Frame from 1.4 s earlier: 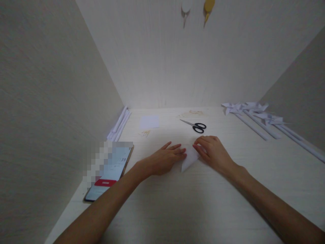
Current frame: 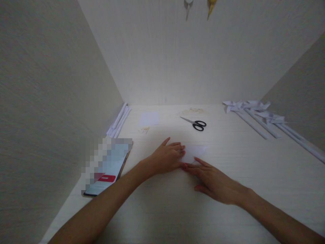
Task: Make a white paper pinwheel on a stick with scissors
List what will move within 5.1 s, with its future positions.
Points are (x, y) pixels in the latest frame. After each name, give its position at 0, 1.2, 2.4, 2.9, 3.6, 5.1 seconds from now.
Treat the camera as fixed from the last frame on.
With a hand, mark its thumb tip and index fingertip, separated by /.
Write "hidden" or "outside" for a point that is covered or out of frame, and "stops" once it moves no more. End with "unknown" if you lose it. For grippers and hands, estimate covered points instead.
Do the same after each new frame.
white paper square with diagonal creases: (190, 154) (191, 151) (190, 151) (194, 149) (190, 163) (188, 147)
left hand: (185, 165)/(185, 156) (186, 171)/(185, 156) (188, 160)/(188, 155) (187, 153)/(185, 156) (195, 150)/(194, 155) (190, 146)/(191, 154)
right hand: (195, 187)/(182, 169) (197, 190)/(184, 165) (196, 159)/(193, 156) (203, 154)/(199, 154) (195, 157)/(201, 165) (198, 153)/(200, 164)

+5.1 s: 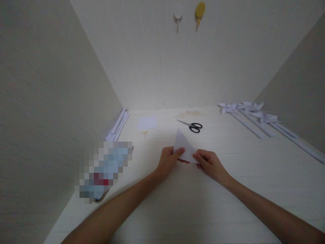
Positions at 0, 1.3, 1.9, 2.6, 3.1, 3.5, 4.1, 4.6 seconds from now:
white paper square with diagonal creases: (184, 148) (177, 143) (177, 145) (183, 145) (164, 134) (166, 134) stops
black-handled scissors: (191, 125) (190, 125) (201, 141) (203, 143) (192, 152) (191, 157) stops
left hand: (186, 147)/(187, 156) (181, 150)/(178, 152) (176, 147)/(173, 143) (183, 149)/(184, 152) (168, 140)/(168, 140) (169, 139)/(171, 140) stops
right hand: (193, 154)/(197, 165) (192, 128)/(194, 128) (191, 145)/(190, 146) (187, 148)/(189, 154) (188, 158)/(199, 165) (188, 165)/(200, 166) stops

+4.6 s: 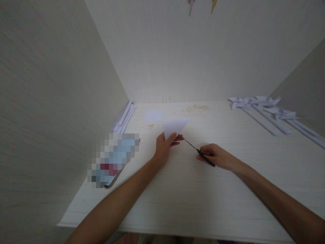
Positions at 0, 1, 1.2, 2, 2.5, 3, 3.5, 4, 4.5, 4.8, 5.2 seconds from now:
white paper square with diagonal creases: (174, 128) (167, 124) (165, 124) (175, 128) (188, 143) (187, 139) (187, 142) (187, 138) (186, 139) (186, 135) (181, 133)
black-handled scissors: (199, 151) (196, 139) (198, 123) (195, 119) stops
left hand: (177, 133)/(179, 134) (170, 129)/(171, 128) (170, 130)/(170, 128) (177, 136)/(178, 139) (188, 147)/(189, 147) (183, 137)/(188, 145) (182, 138)/(182, 137) (180, 135)/(181, 141) (179, 134)/(178, 138) (181, 136)/(180, 135) (180, 135)/(178, 135)
right hand: (195, 159)/(208, 160) (200, 145)/(206, 144) (203, 127)/(205, 126) (195, 130)/(188, 132) (199, 132)/(197, 137) (199, 133)/(197, 138) (194, 140)/(192, 137) (198, 134)/(193, 137) (197, 134)/(197, 136) (199, 133)/(199, 134) (200, 120)/(199, 121)

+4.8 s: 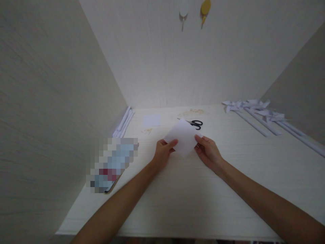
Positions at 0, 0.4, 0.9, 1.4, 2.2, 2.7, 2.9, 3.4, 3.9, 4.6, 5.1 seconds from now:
white paper square with diagonal creases: (183, 138) (178, 136) (173, 134) (174, 130) (184, 134) (174, 123) (172, 120) (174, 123) stops
black-handled scissors: (192, 123) (192, 123) (194, 122) (202, 139) (204, 138) (196, 150) (196, 150) (195, 151) stops
left hand: (178, 140)/(177, 139) (177, 139)/(175, 139) (171, 134)/(174, 144) (179, 136)/(180, 141) (187, 140)/(187, 145) (178, 127)/(179, 127) (178, 126)/(178, 126) (180, 127)/(180, 127) stops
right hand: (195, 136)/(195, 137) (196, 124)/(196, 124) (196, 125)/(198, 128) (198, 148)/(199, 153) (194, 145)/(197, 150) (196, 153)/(198, 168) (196, 154)/(197, 168) (194, 156)/(199, 169) (193, 156)/(198, 169) stops

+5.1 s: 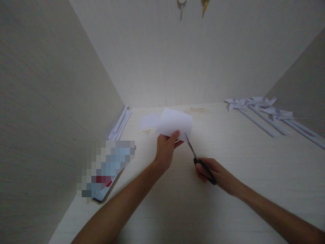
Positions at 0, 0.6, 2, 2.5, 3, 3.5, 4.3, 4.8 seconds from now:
white paper square with diagonal creases: (175, 125) (175, 125) (174, 125) (178, 128) (178, 128) (180, 130) (180, 133) (181, 133)
left hand: (181, 131)/(181, 130) (181, 131)/(181, 130) (180, 132)/(180, 131) (184, 135)/(183, 132) (183, 135)/(184, 133) (186, 137)/(186, 137) (188, 138)/(188, 138) (188, 139)/(188, 138)

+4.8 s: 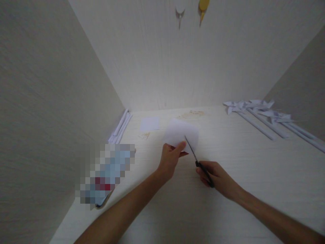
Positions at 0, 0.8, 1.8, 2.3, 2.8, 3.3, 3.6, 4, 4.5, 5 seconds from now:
white paper square with diagonal creases: (181, 136) (181, 136) (176, 135) (171, 118) (176, 123) (177, 124) stops
left hand: (188, 142)/(188, 141) (188, 142)/(188, 141) (168, 139)/(161, 142) (177, 132)/(175, 134) (182, 136)/(180, 129) (183, 137)/(182, 135) (183, 137)/(182, 135) (184, 137)/(181, 132) stops

